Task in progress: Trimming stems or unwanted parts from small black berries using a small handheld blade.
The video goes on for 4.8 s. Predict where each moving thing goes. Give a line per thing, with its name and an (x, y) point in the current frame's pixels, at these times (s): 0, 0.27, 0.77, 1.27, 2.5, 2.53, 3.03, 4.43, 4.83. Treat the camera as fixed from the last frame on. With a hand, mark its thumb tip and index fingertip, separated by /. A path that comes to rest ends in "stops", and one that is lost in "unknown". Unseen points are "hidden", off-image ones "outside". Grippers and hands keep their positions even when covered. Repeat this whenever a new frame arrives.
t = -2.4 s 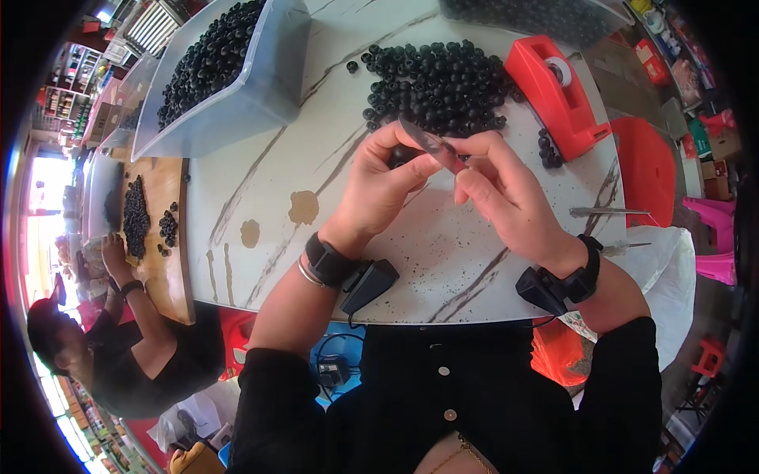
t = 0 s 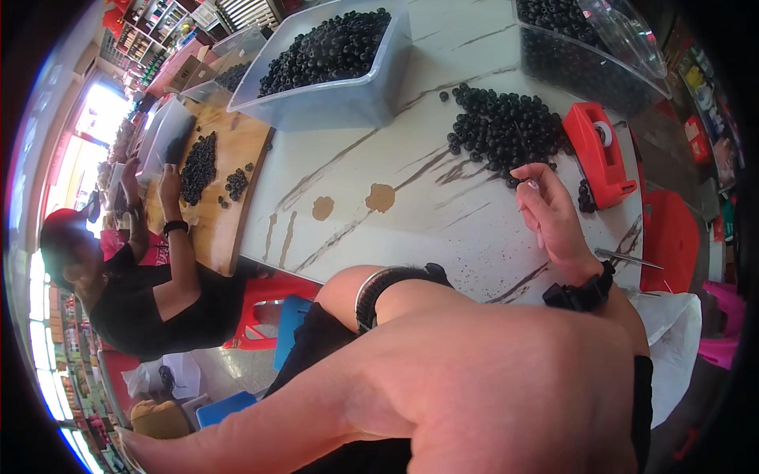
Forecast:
small knife with pale handle: hidden (530, 183) (532, 183) (530, 184) (527, 182) (526, 183) (549, 172) (510, 187) (510, 184)
left hand: outside/(415, 472) (669, 368)/(462, 434) outside (594, 417)/(371, 446) outside/(304, 453) outside/(308, 455) (488, 167)/(487, 158) (499, 182)/(495, 175) (499, 186)/(495, 179)

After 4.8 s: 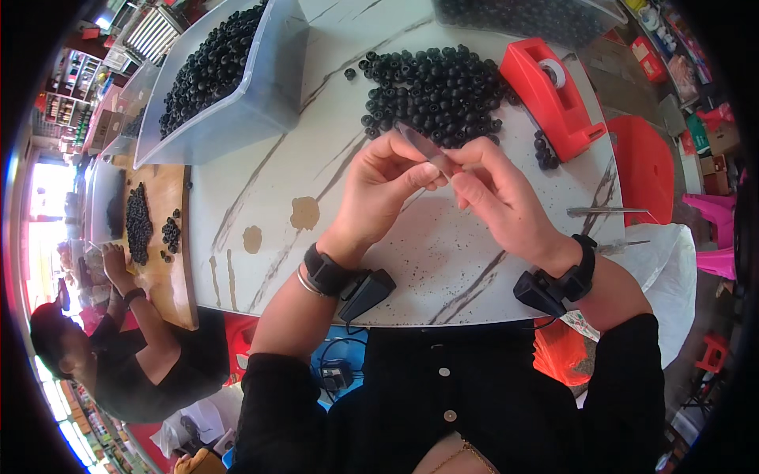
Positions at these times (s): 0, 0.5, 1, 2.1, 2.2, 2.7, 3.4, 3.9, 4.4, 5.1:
small knife with pale handle: (445, 164) (456, 151) (445, 166) (446, 160) (448, 162) (470, 136) (465, 139) (467, 145) (470, 144) (447, 168)
small black berry: (434, 165) (447, 176) (425, 163) (437, 173) (444, 187) (429, 155) hidden hidden hidden hidden
small black berry: hidden hidden hidden hidden hidden hidden (425, 156) (445, 177) (447, 177) (436, 154)
left hand: (431, 170)/(424, 163) (437, 179)/(436, 169) (407, 158)/(427, 154) (415, 156)/(438, 168) (427, 167)/(446, 176) (405, 142)/(419, 139) (423, 157)/(429, 154) (436, 190)/(445, 164) (440, 188)/(444, 167) (426, 164)/(423, 149)
right hand: (459, 182)/(447, 160) (462, 166)/(449, 162) (465, 176)/(443, 146) (459, 182)/(440, 154) (454, 185)/(440, 156) (466, 158)/(453, 143) (460, 165)/(452, 153) (456, 180)/(458, 161) (456, 185)/(460, 160) (462, 180)/(446, 154)

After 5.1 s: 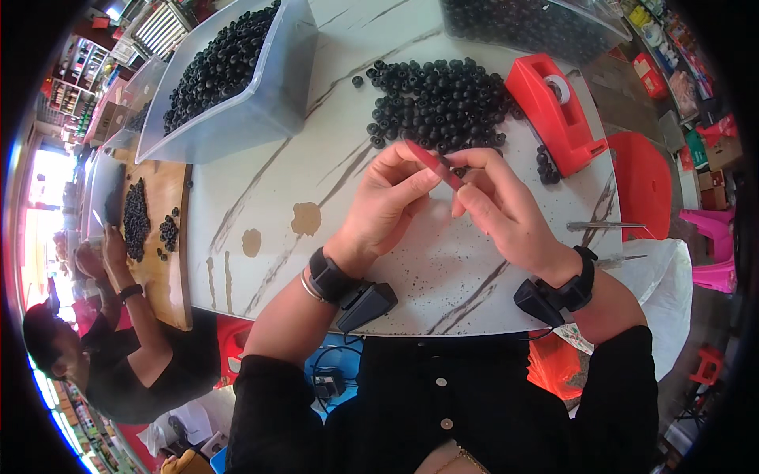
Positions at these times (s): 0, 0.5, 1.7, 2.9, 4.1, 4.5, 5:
small knife with pale handle: (452, 179) (451, 180) (467, 167) (444, 188) (480, 165) (484, 159) (502, 149)
small black berry: (441, 165) (443, 168) (447, 178) (425, 179) (457, 188) (451, 185) (457, 174)
left hand: (431, 175)/(429, 159) (434, 180)/(435, 163) (435, 178)/(444, 176) (416, 171)/(424, 177) (426, 158)/(461, 182) (432, 169)/(456, 188) (436, 165)/(439, 162)
right hand: (467, 192)/(451, 165) (463, 199)/(452, 170) (470, 182)/(453, 163) (460, 204)/(443, 174) (466, 190)/(473, 183) (468, 183)/(462, 180) (484, 164)/(476, 159)

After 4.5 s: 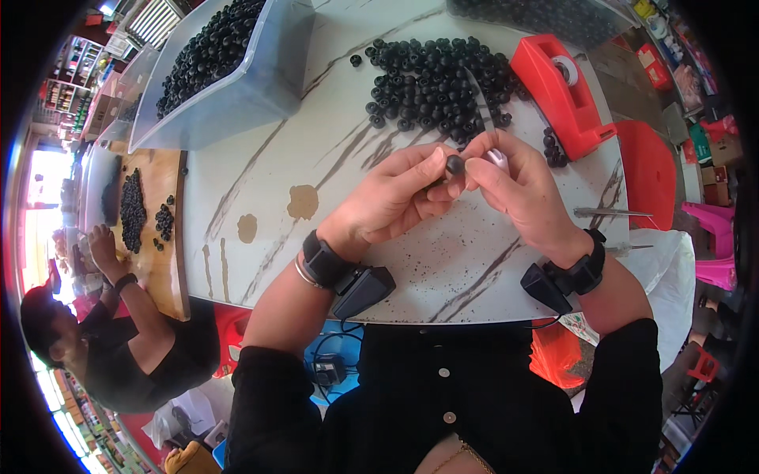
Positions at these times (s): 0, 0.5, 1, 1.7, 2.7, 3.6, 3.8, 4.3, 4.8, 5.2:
small knife with pale handle: (491, 139) (510, 129) (503, 128) (485, 140) (457, 157) (460, 138) (469, 140) (510, 120) (507, 121) (502, 124)
small black berry: hidden hidden (457, 147) (446, 153) (441, 144) (448, 149) (459, 163) hidden hidden hidden
handful of black berries: hidden (407, 146) (418, 150) (415, 153) (410, 152) (414, 154) (425, 160) hidden hidden hidden
left hand: (436, 148)/(461, 169) (439, 145)/(442, 142) (449, 161)/(449, 146) (440, 159)/(445, 141) (437, 157)/(431, 134) (438, 160)/(436, 147) (450, 170)/(447, 157) (441, 138)/(447, 141) (457, 174)/(458, 155) (437, 161)/(419, 143)
right hand: (474, 163)/(467, 160) (490, 144)/(481, 138) (483, 145)/(477, 141) (500, 134)/(460, 141) (470, 174)/(455, 143) (482, 155)/(460, 148) (477, 157)/(461, 152) (499, 128)/(486, 121) (495, 129)/(482, 123) unknown

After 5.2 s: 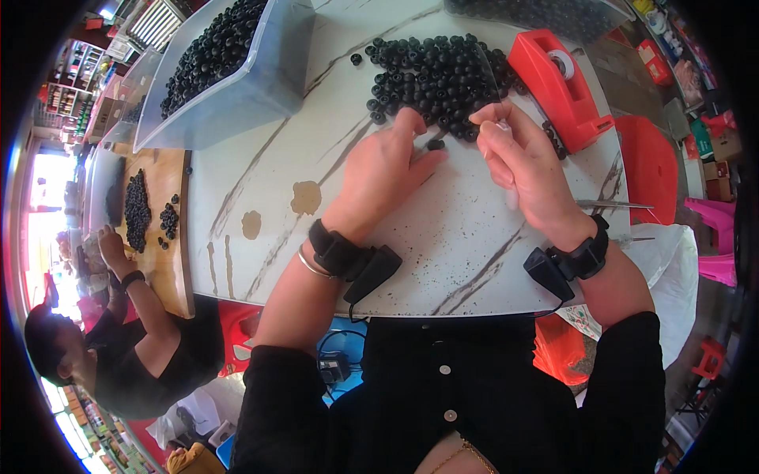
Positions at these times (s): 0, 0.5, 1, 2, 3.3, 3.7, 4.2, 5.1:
small knife with pale handle: (499, 117) (493, 120) (481, 128) (454, 145) (519, 102) (523, 98) (504, 108) (460, 138)
small black berry: (435, 146) (450, 146) (465, 171) (443, 135) hidden hidden hidden hidden
handful of black berries: hidden (414, 152) (425, 164) (409, 146) hidden hidden (442, 149) (415, 135)
left hand: (437, 156)/(419, 138) (445, 162)/(441, 142) (461, 185)/(458, 167) (439, 147)/(429, 140) (441, 120)/(441, 123) (482, 169)/(485, 152) (459, 158)/(454, 144) (439, 135)/(435, 123)

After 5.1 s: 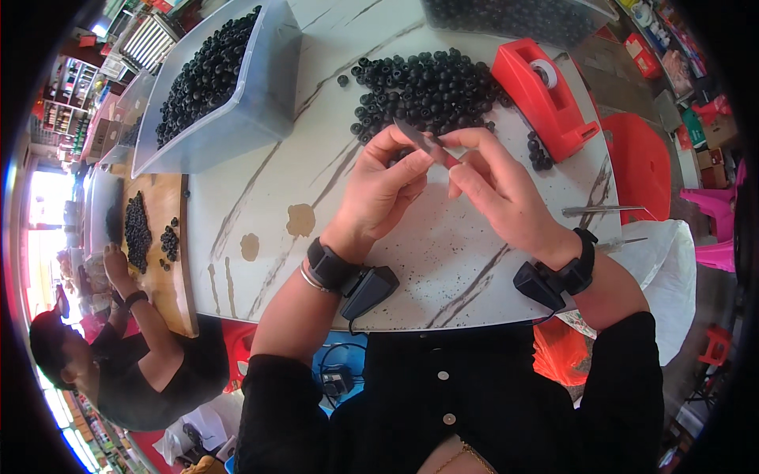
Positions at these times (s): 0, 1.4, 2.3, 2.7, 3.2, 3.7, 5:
small knife with pale handle: (444, 158) (494, 125) (479, 131) (480, 129) (447, 143) (446, 153) (450, 144)
small black berry: (428, 142) (437, 155) hidden hidden hidden hidden hidden
small black berry: hidden (415, 147) (443, 153) (447, 159) (432, 144) stops
handful of black berries: (401, 156) (393, 172) (408, 160) (414, 164) (400, 156) stops
left hand: (424, 155)/(419, 143) (411, 140)/(413, 139) (437, 159)/(443, 154) (444, 167)/(447, 154) (428, 154)/(424, 137) (427, 155)/(420, 147) (425, 159)/(425, 146)
right hand: (460, 172)/(447, 147) (481, 135)/(469, 128) (468, 149)/(461, 138) (472, 144)/(463, 137) (470, 152)/(446, 142) (460, 170)/(445, 142) (470, 151)/(445, 145)

